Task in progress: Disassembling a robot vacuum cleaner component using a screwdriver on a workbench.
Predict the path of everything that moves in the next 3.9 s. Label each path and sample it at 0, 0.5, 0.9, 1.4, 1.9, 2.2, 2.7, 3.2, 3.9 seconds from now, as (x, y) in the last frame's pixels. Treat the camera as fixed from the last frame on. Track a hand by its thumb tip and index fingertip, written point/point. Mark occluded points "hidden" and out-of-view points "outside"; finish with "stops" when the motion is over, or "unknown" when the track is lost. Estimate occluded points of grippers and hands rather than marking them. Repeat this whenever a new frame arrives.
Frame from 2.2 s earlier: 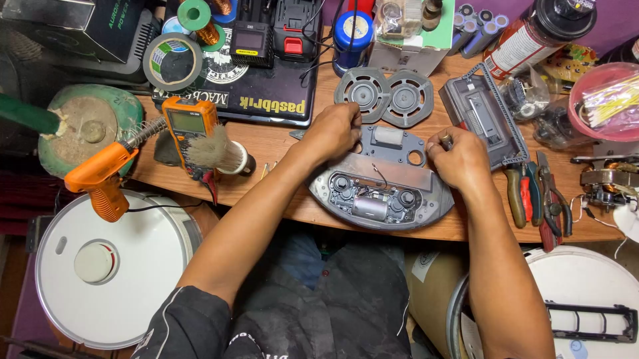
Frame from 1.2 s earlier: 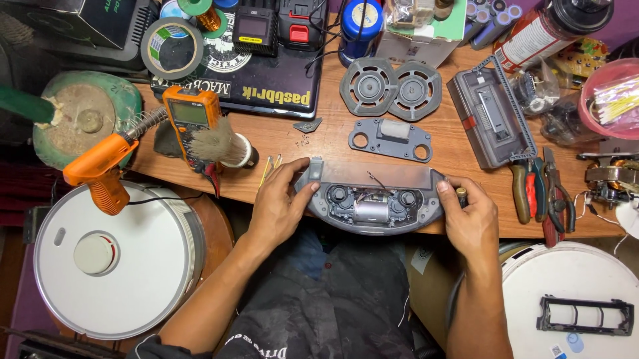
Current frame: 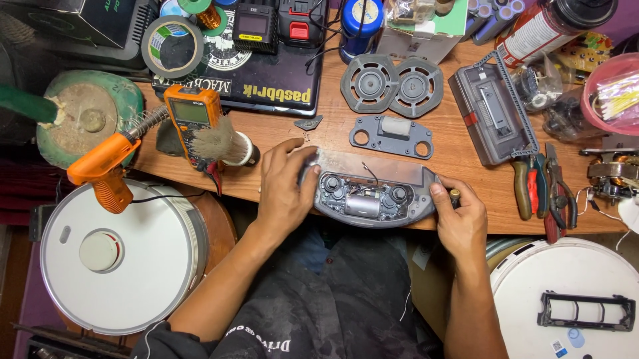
small screwdriver with brass end cap: (454, 197) (454, 197) (455, 196) (455, 197) (455, 198) (491, 205) (421, 196) (363, 178) (372, 177)
left hand: (315, 168)/(314, 151) (361, 173)/(364, 170) (357, 173)/(358, 159) (345, 171)/(351, 161) (347, 164)/(353, 155) (325, 157)/(326, 148) (313, 172)/(325, 155) (320, 181)/(331, 171) (331, 190)/(334, 175)
right hand: (433, 186)/(435, 179) (434, 185)/(435, 179) (434, 185)/(435, 178) (434, 185)/(435, 178) (435, 186)/(437, 178) (474, 197)/(482, 187) (420, 199)/(430, 187) (359, 174)/(363, 166) (373, 172)/(375, 162)

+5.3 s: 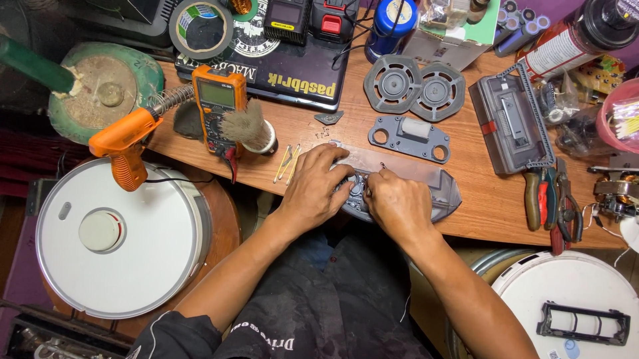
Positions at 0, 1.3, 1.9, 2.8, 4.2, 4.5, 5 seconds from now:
small screwdriver with brass end cap: (370, 181) (376, 185) (401, 184) (448, 191) stops
left hand: (353, 184)/(352, 174) (353, 184)/(349, 173) (351, 180)/(351, 169) (395, 193)/(387, 195) (392, 192)/(384, 191) (389, 197)/(381, 195) (388, 196)/(379, 196)
right hand: (371, 193)/(375, 193) (376, 193)/(384, 196) (395, 186)/(399, 184) (428, 191)/(428, 179) stops

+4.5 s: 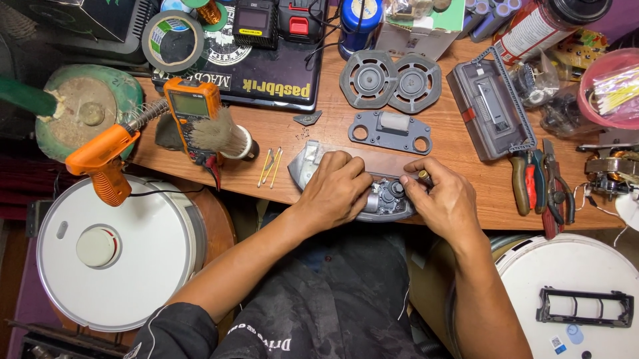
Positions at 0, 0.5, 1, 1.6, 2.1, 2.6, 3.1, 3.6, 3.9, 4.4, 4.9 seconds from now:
small screwdriver with brass end cap: (425, 179) (425, 179) (424, 178) (396, 195) (396, 192) (397, 190) (397, 187) (399, 187) (399, 188) (399, 187) (435, 162)
left hand: (370, 191)/(362, 189) (368, 189)/(360, 191) (370, 188)/(363, 187) (370, 188)/(362, 187) (370, 188)/(362, 188) (371, 189)/(360, 190) (371, 189)/(362, 189) (371, 189)/(363, 188) (369, 189)/(364, 188) (371, 188)/(366, 186) (326, 163)/(330, 157)
right hand: (407, 180)/(407, 170) (406, 180)/(407, 170) (407, 180)/(407, 171) (378, 191)/(379, 189) (379, 189)/(379, 186) (379, 189)/(380, 184) (383, 185)/(387, 186) (383, 189)/(382, 184) (382, 186)/(382, 185) (384, 187)/(386, 187) (428, 162)/(422, 148)

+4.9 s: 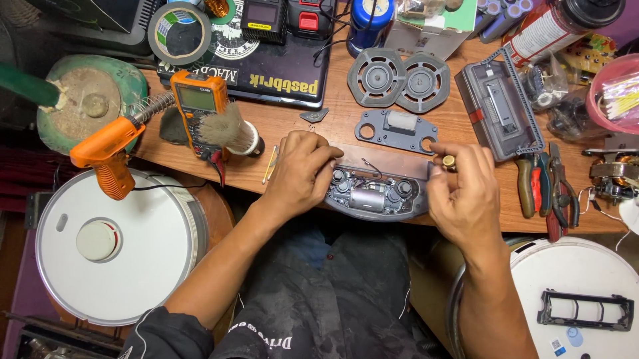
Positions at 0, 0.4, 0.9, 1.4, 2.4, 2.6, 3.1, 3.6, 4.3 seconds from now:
small screwdriver with brass end cap: (446, 165) (409, 168) (382, 168) (383, 171) (364, 176) stops
left hand: (333, 163)/(338, 157) (336, 184)/(337, 172) stops
right hand: (439, 164)/(434, 151) (405, 172)/(411, 150) (380, 168)/(386, 153) (377, 171)/(383, 156) (356, 179)/(355, 167) (358, 178)/(358, 166) (359, 179)/(359, 166) (360, 179)/(357, 167) (359, 180)/(353, 164)

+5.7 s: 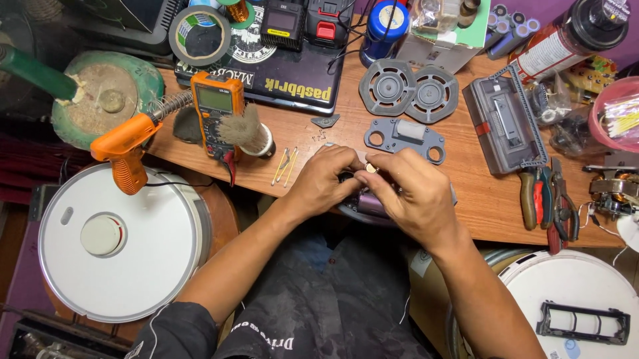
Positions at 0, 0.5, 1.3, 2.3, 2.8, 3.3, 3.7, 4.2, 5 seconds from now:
small screwdriver with brass end cap: (365, 171) (361, 178) (366, 176) (372, 174) (352, 181) (344, 183) (345, 185) stops
left hand: (369, 179)/(360, 174) (368, 187)/(371, 169) (369, 180)/(373, 170) (339, 183)/(347, 174) (344, 186)/(355, 179) (342, 193)/(349, 184) (340, 194)/(347, 186) (344, 198)/(347, 192) (336, 196)/(339, 195)
right hand: (362, 173)/(365, 159) (363, 170)/(351, 164) (362, 179)/(352, 158) (375, 170)/(369, 159) (355, 182)/(350, 177) (348, 185)/(343, 183) (345, 186)/(343, 183) (342, 191)/(340, 180) (339, 196)/(324, 183)

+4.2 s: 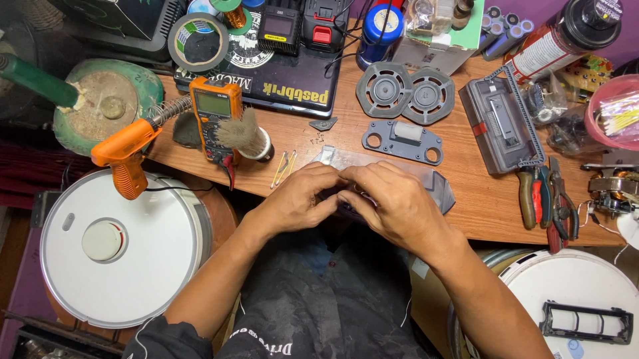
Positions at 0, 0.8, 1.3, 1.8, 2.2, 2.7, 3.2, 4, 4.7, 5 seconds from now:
small screwdriver with brass end cap: (346, 185) (347, 186) (347, 187) (345, 185) (344, 183) (348, 183) (388, 175) (395, 175) (424, 177) (435, 179)
left hand: (345, 198)/(348, 192) (336, 196)/(339, 195) (348, 197)/(344, 192) (351, 196)/(350, 186) (345, 195)/(346, 183) (346, 192)/(350, 183) (342, 194)/(345, 180) (345, 186)/(345, 179) (358, 184)/(363, 178) (408, 197)/(418, 179)
right hand: (342, 190)/(340, 180) (339, 195)/(324, 182) (341, 193)/(345, 186) (339, 194)/(329, 171) (343, 188)/(341, 177) (340, 188)/(335, 170) (385, 176)/(377, 157) (393, 173)/(387, 159) (420, 178)/(426, 160) (429, 179)/(429, 167)

